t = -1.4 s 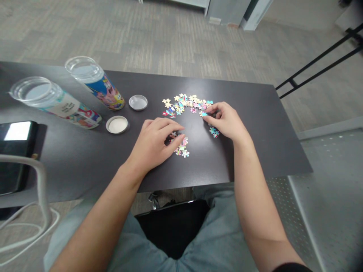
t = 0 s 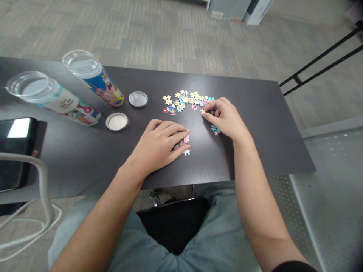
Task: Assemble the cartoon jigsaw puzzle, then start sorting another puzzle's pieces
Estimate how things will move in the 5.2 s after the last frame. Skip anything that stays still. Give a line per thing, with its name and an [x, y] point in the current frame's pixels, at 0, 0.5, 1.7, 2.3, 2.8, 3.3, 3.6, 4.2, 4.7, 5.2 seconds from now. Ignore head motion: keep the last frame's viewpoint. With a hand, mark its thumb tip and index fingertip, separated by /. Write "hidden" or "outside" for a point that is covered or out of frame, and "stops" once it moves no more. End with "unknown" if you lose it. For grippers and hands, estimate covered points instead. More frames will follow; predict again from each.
bright blue puzzle piece: [188, 127] [186, 128] [182, 130] [182, 133] [178, 141] [178, 141] [178, 141] [178, 141] [178, 141] hidden
dark blue and white puzzle piece: [171, 110] [171, 110] [171, 109] [170, 109] [171, 118] [171, 122] [177, 126] [184, 124] [188, 127] hidden
left hand: [187, 143]/[190, 138] [187, 145]/[189, 133] [177, 131]/[176, 115] [183, 142]/[183, 127] [168, 126]/[169, 119] [163, 123]/[165, 123] [172, 128]/[173, 126] [157, 120]/[162, 119] [165, 127]/[171, 127] [184, 138]/[185, 138]
right hand: [203, 115]/[203, 112] [206, 123]/[205, 121] [216, 118]/[214, 116] [196, 125]/[192, 118] [195, 125]/[192, 118] [189, 128]/[186, 121] [183, 128]/[178, 124] [183, 127]/[183, 126] [193, 123]/[192, 122] [187, 117]/[182, 106]

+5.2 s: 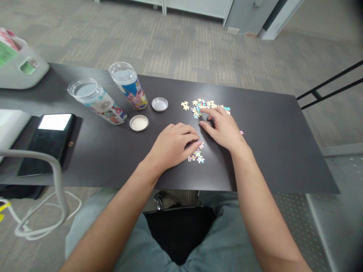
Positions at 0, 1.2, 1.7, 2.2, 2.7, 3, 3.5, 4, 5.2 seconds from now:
yellow puzzle piece: hidden [200, 118] [200, 118] [206, 122] [211, 124] [214, 124] [224, 126] [234, 125] hidden
pale blue puzzle piece: hidden hidden hidden [200, 118] [198, 120] [210, 130] [211, 132] hidden [210, 135]
left hand: [198, 142]/[198, 143] [194, 137]/[194, 129] [192, 134]/[192, 132] [199, 142]/[201, 124] [196, 137]/[195, 121] [205, 148]/[209, 133] [200, 140]/[199, 127] [200, 142]/[198, 126] [210, 157]/[214, 138]
right hand: [202, 122]/[198, 112] [214, 125]/[213, 123] [200, 122]/[198, 118] [222, 121]/[214, 119] [215, 126]/[209, 124] [225, 123]/[219, 119] [219, 144]/[215, 128] [225, 128]/[222, 119] [232, 122]/[227, 111]

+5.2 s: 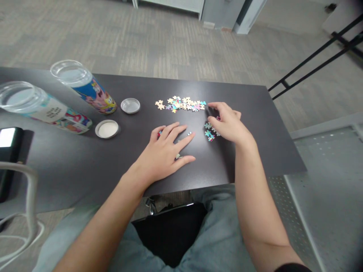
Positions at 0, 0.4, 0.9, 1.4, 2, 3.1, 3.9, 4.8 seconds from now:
teal puzzle piece: [203, 104] [204, 105] [210, 107] [198, 117] [177, 123] [181, 125] hidden hidden
left hand: [191, 156]/[193, 136] [180, 145]/[182, 141] [179, 143]/[180, 138] [179, 143]/[180, 136] [173, 131]/[170, 133] [166, 129]/[166, 126] [190, 158]/[187, 148] [181, 144]/[179, 144]
right hand: [210, 118]/[205, 108] [206, 115]/[204, 105] [210, 112]/[208, 106] [196, 121]/[195, 117] [165, 132]/[176, 124] [185, 126]/[181, 125] [200, 116]/[195, 108] [204, 119]/[206, 115]

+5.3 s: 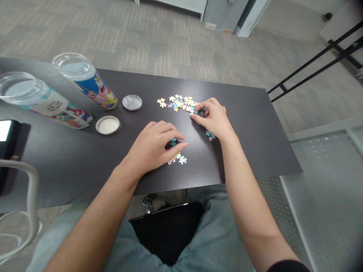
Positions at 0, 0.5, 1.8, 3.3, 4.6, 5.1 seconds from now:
light blue puzzle piece: hidden [193, 111] [193, 111] [193, 111] [189, 114] [188, 126]
left hand: [184, 143]/[182, 143] [183, 142]/[180, 141] [183, 143]/[181, 143] [182, 140]/[181, 143] [181, 141]/[183, 135] [181, 140]/[183, 135]
right hand: [192, 116]/[193, 112] [202, 114]/[202, 113] [200, 111]/[197, 101] [202, 113]/[199, 109] [191, 118]/[190, 112] [195, 120]/[193, 118]

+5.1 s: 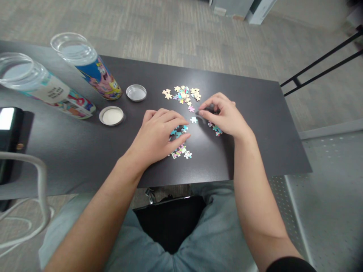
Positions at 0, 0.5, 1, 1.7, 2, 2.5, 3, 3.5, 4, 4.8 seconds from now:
light blue puzzle piece: [194, 119] [191, 126] [187, 127] [187, 127] [187, 127] [187, 127] [187, 127] hidden hidden hidden
pink puzzle piece: [192, 110] [192, 110] [192, 110] [205, 112] hidden hidden hidden hidden hidden hidden
left hand: [186, 134]/[189, 128] [192, 142]/[193, 133] [182, 125]/[183, 124] [177, 125]/[178, 122] [178, 125]/[179, 122] [177, 127]/[179, 123] [178, 127]/[179, 123] [193, 142]/[196, 126] [191, 139]/[191, 137] [180, 127]/[182, 127]
right hand: [201, 114]/[199, 112] [224, 108]/[213, 96] [220, 121]/[209, 114] [211, 125]/[203, 117] [200, 117]/[193, 104] [200, 113]/[195, 106] [200, 118]/[193, 116] [197, 109]/[191, 100] [198, 113]/[189, 104] [204, 107]/[195, 99]

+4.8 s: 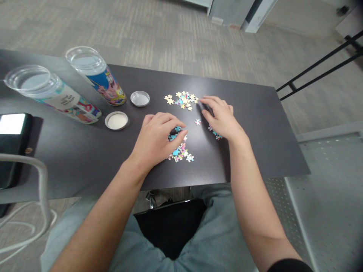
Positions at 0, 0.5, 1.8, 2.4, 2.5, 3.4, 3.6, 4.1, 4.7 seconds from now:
white and pink puzzle piece: [198, 122] [198, 122] [192, 124] [190, 141] [190, 140] hidden hidden [189, 139] [189, 139]
teal puzzle piece: hidden hidden hidden hidden hidden [197, 105] [199, 106] [208, 110] hidden
left hand: [182, 130]/[184, 130] [183, 130]/[184, 130] [195, 147]/[196, 131] [192, 144]/[190, 142] [192, 143]/[190, 142] [190, 139]/[189, 142] [190, 138]/[189, 141] [186, 135]/[186, 139] [184, 136]/[190, 131]
right hand: [205, 111]/[196, 103] [203, 115]/[194, 100] [215, 116]/[213, 105] [195, 122]/[187, 113] [196, 121]/[189, 113] [201, 116]/[196, 108] [203, 115]/[198, 105] [212, 121]/[207, 114] [192, 125]/[185, 114]

